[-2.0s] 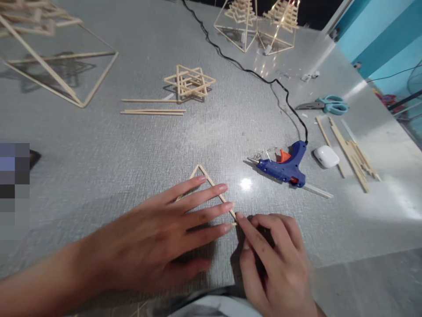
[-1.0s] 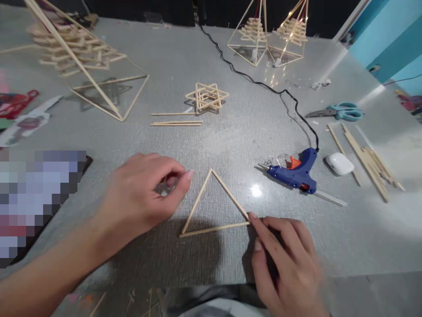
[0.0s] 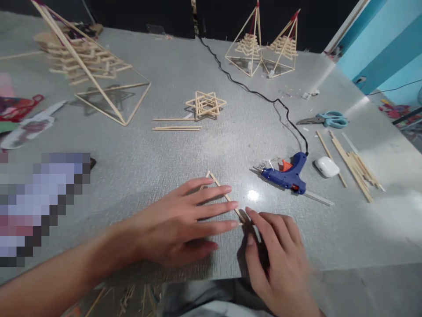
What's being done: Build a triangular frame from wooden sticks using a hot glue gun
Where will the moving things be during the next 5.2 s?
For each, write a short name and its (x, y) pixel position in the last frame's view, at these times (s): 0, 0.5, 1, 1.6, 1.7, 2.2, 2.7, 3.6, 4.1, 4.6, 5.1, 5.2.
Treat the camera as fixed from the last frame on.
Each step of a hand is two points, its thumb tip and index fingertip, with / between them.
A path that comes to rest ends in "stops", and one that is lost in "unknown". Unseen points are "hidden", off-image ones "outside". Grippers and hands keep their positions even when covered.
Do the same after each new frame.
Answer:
left hand: (213, 233)/(232, 225) (203, 196)/(185, 200) (195, 196)/(188, 204) (195, 198)/(185, 209) (195, 197)/(186, 209) (197, 197)/(186, 207) stops
right hand: (254, 236)/(247, 213) (217, 236)/(210, 208) (214, 239)/(204, 213) (212, 242)/(203, 215) stops

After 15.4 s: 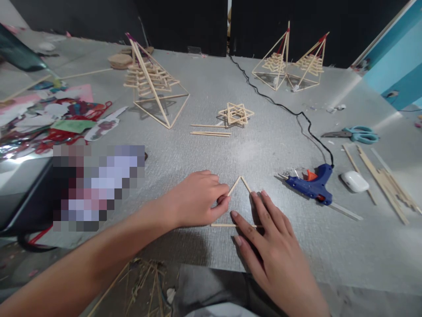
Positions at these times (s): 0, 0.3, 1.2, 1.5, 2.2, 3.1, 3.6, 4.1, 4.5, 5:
blue hot glue gun: (316, 188) (316, 188) (316, 188) (316, 188) (306, 181) (307, 106) (273, 132) (286, 125) (262, 128) (258, 138)
right hand: (240, 238)/(231, 214) (241, 238)/(231, 214) (264, 257)/(250, 230) (356, 215)/(345, 196) (319, 172)/(297, 166) (292, 124)/(298, 124) (268, 148)/(277, 141) (278, 139)/(286, 133) (260, 141)/(272, 130) (261, 148)/(263, 125)

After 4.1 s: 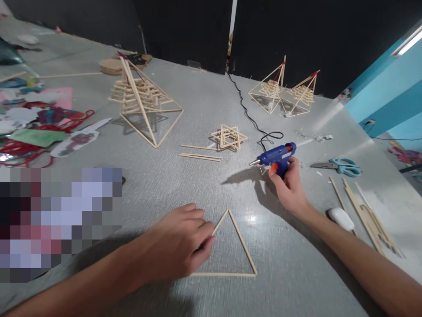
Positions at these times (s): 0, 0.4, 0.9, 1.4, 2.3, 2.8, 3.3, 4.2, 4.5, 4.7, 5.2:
blue hot glue gun: (278, 157) (254, 157) (249, 169) (244, 172) stops
left hand: (208, 232)/(200, 247) (208, 234)/(200, 248) (208, 234)/(202, 250) (208, 240)/(201, 254) (209, 239)/(201, 256) (212, 236)/(200, 254) stops
right hand: (269, 170)/(278, 164) (251, 171)/(264, 159) (252, 179)/(256, 159) (250, 180)/(249, 163) stops

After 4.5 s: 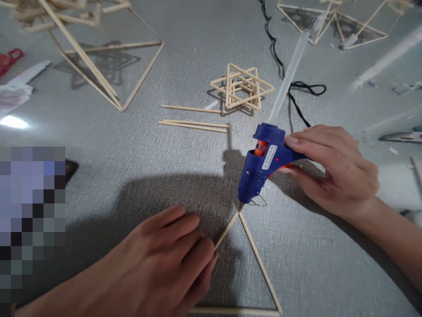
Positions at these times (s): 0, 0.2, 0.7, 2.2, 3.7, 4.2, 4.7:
right hand: (279, 168)/(283, 143) (279, 166)/(283, 144) (280, 165)/(282, 143) (280, 172)/(285, 146) (274, 175)/(289, 143) stops

